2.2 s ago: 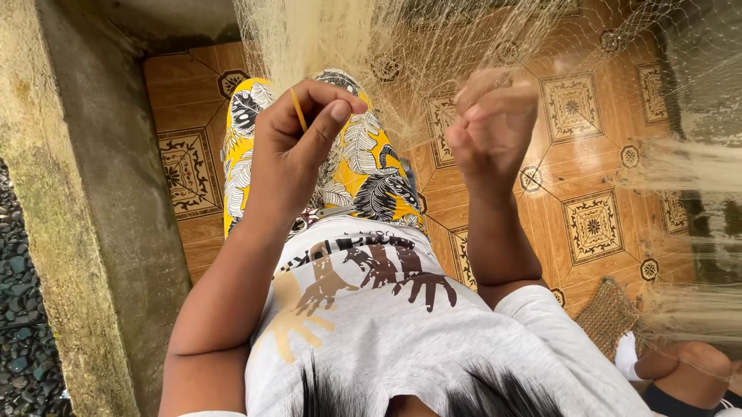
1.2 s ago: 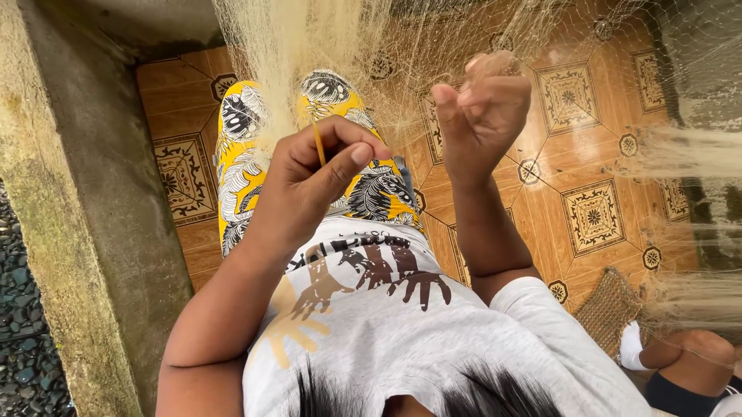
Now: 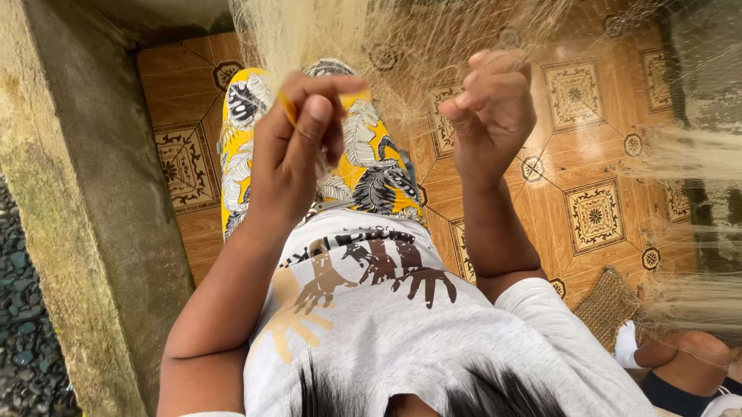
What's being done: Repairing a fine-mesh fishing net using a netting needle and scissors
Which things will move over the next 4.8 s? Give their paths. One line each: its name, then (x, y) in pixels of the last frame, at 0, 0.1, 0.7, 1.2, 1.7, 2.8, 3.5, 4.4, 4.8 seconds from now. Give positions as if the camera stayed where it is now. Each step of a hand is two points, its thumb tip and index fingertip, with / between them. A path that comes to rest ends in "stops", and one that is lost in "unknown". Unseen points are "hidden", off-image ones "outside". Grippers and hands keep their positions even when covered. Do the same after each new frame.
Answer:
yellow netting needle: (297, 122) (294, 129) (362, 141) (362, 141) (362, 141) (362, 141) hidden hidden hidden
scissors with purple and white handles: (325, 207) (325, 207) (325, 207) (295, 212) (289, 212) (368, 151) (310, 153) (370, 161) (430, 196)
pale fine-mesh fishing net: (400, 44) (390, 49) (342, 93) (407, 34) (392, 1) (390, 31) (401, 7) (401, 3) outside
left hand: (322, 100)/(358, 86) (282, 90)/(323, 56) (307, 176)/(300, 171) (275, 232)/(282, 220) (359, 216)/(354, 202) (407, 176)/(413, 168) (375, 156)/(380, 150) (416, 183)/(416, 175) (456, 206)/(456, 195)
right hand: (448, 102)/(466, 102) (441, 106)/(457, 103) (427, 138)/(444, 129) (489, 136)/(489, 129) (501, 130)/(489, 115) (521, 134)/(507, 117) (507, 80)/(507, 87) (502, 66)/(475, 71) (498, 96)/(485, 68)

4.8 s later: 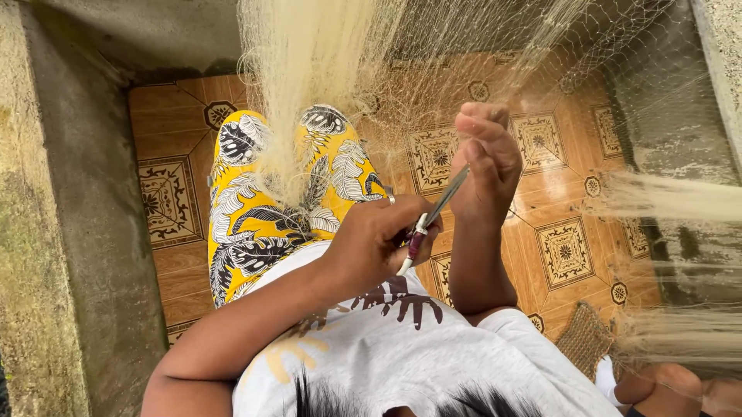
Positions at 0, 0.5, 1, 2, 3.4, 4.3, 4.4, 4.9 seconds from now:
scissors with purple and white handles: (424, 224) (431, 226) (353, 148) (427, 213) (410, 201) (411, 199) (414, 196) (416, 191)
pale fine-mesh fishing net: (388, 64) (392, 63) (392, 71) (398, 72) (405, 71) (406, 70) (407, 69) (411, 68)
left hand: (442, 238)/(441, 228) (437, 243)/(437, 234) (372, 158)/(373, 158) (409, 234)/(400, 210) (379, 223)/(379, 198) (384, 219)/(382, 194) (382, 214)/(383, 194) (383, 209)/(382, 190)
right hand: (473, 145)/(462, 123) (469, 141)/(466, 133) (471, 152)/(471, 148) (477, 155)/(482, 153) (472, 164)/(477, 164) (469, 173)/(475, 169) stops

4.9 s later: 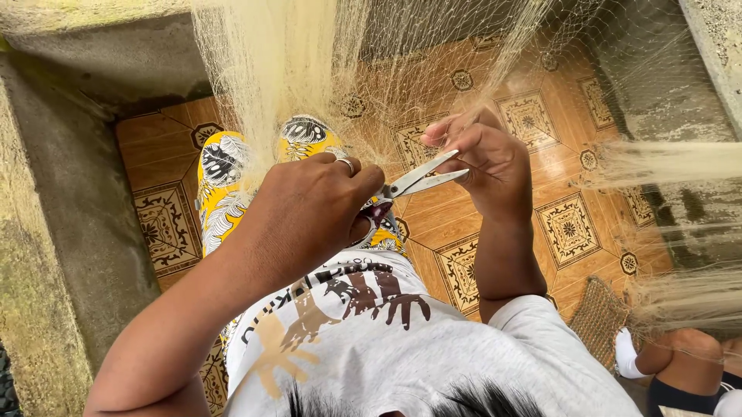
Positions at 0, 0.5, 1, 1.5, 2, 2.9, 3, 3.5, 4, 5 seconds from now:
yellow netting needle: hidden hidden hidden (359, 173) (359, 173) (365, 175) (358, 173) (263, 203) (320, 93) (387, 99)
scissors with purple and white handles: (391, 190) (380, 186) (373, 186) (322, 245) (293, 248) (301, 246) stops
pale fine-mesh fishing net: (366, 70) (367, 70) (364, 73) (362, 76) (340, 88) (343, 87) (347, 79) (374, 68) (364, 65) (367, 72)
left hand: (361, 212)/(357, 193) (353, 199)/(346, 193) (352, 192)/(340, 193) (318, 268)/(296, 262) (274, 263)/(278, 245) (381, 189)/(373, 170) (374, 184)/(365, 178) (274, 217)/(278, 211) (328, 114)/(349, 128) (391, 120)/(399, 138)
right hand: (442, 167)/(446, 160) (439, 168)/(443, 165) (431, 170)/(441, 167) (448, 155)/(449, 154) (438, 135)/(442, 131) (433, 156)/(435, 150) (435, 155)/(437, 149) (456, 125)/(454, 113) (463, 129)/(476, 114) (489, 126)/(485, 132)

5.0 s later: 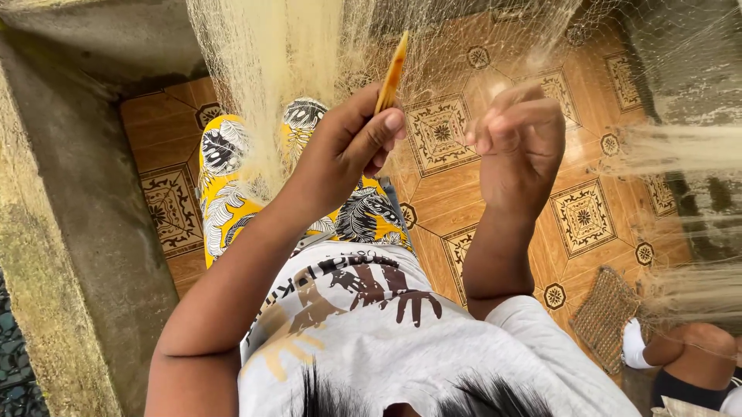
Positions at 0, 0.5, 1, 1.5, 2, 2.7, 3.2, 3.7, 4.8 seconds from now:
yellow netting needle: (387, 93) (392, 87) (396, 93) (390, 94) hidden hidden (352, 169) stops
scissors with purple and white handles: (311, 241) hidden hidden hidden hidden (318, 194) (300, 229) (385, 176) (375, 173)
pale fine-mesh fishing net: (369, 58) (369, 57) (367, 57) (364, 58) (357, 41) (415, 9) (384, 14) (357, 16) (365, 27)
left hand: (394, 114)/(403, 133) (404, 109)/(402, 131) (409, 114)/(406, 133) (404, 118)/(401, 136) (331, 152)/(359, 137) (290, 205)/(301, 194) (287, 253)/(289, 223) (367, 184)/(379, 149) (331, 190)/(365, 149)
right hand: (504, 121)/(500, 127) (476, 113)/(464, 112) (443, 140)/(446, 118) (430, 132)/(436, 124) (443, 114)/(447, 108) (463, 128)/(465, 116) (430, 151)/(428, 146) (430, 162)/(425, 157) (446, 161)/(436, 149)

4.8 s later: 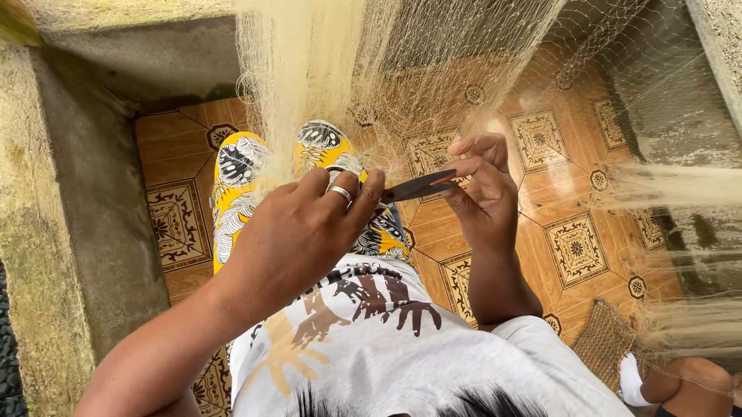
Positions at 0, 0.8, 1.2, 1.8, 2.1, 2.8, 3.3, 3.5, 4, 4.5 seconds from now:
yellow netting needle: (367, 191) (367, 191) (367, 191) (367, 191) (367, 191) (334, 208) (309, 221) (301, 245) (330, 252) (320, 237)
scissors with purple and white handles: (386, 196) (372, 203) (367, 204) (323, 241) (293, 252) (329, 246) stops
pale fine-mesh fishing net: (383, 72) (378, 74) (377, 74) (369, 85) (365, 94) (365, 92) (391, 94) (389, 89) (402, 75) (404, 73)
left hand: (345, 210)/(378, 174) (343, 218)/(366, 181) (343, 221)/(361, 186) (326, 257)/(324, 236) (277, 261)/(284, 251) (387, 223)/(381, 222) (318, 224)/(320, 221) (302, 240)/(310, 232) (329, 245)/(328, 235) (318, 230)/(319, 225)
right hand: (449, 188)/(440, 178) (433, 185)/(432, 179) (429, 183)/(428, 176) (434, 164)/(432, 161) (437, 164)/(436, 161) (441, 176)/(444, 167) (525, 139)/(540, 141) (528, 132)/(532, 143) (554, 150)/(555, 146) (520, 132)/(563, 127)

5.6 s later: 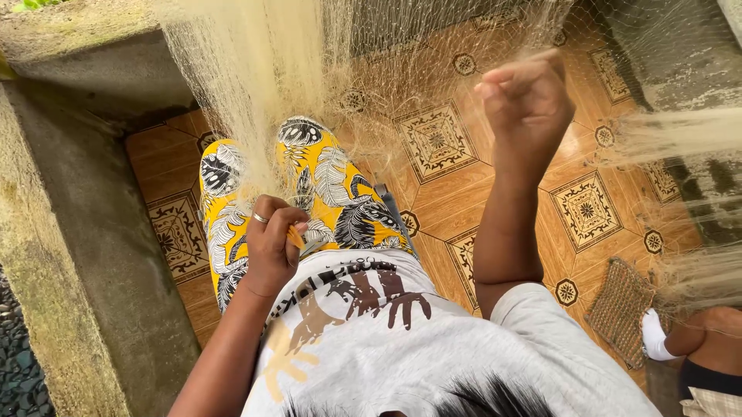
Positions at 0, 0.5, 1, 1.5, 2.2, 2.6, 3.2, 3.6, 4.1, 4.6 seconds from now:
yellow netting needle: (293, 237) (292, 235) (281, 229) (269, 248) (284, 257) (284, 235) (352, 192) (391, 182) (392, 171) (407, 165)
pale fine-mesh fishing net: (357, 67) (352, 54) (359, 45) (361, 56) (358, 61) (359, 60) (352, 64) (361, 65) stops
left hand: (299, 221)/(304, 217) (303, 223)/(305, 217) (288, 219)/(292, 214) (276, 236)/(282, 227) (290, 244)/(294, 234) (285, 248)/(292, 203) (347, 197)/(342, 170) (374, 197)/(381, 179) (362, 191)/(379, 167) (380, 185)/(392, 167)
right hand: (488, 81)/(495, 90) (490, 90)/(493, 83) (480, 132)/(533, 92) (472, 115)/(482, 117) (462, 108)/(444, 103) (460, 118)/(451, 124) (452, 153)/(456, 150) (433, 154)/(438, 151) (426, 155)/(430, 149) (425, 158)/(431, 152)

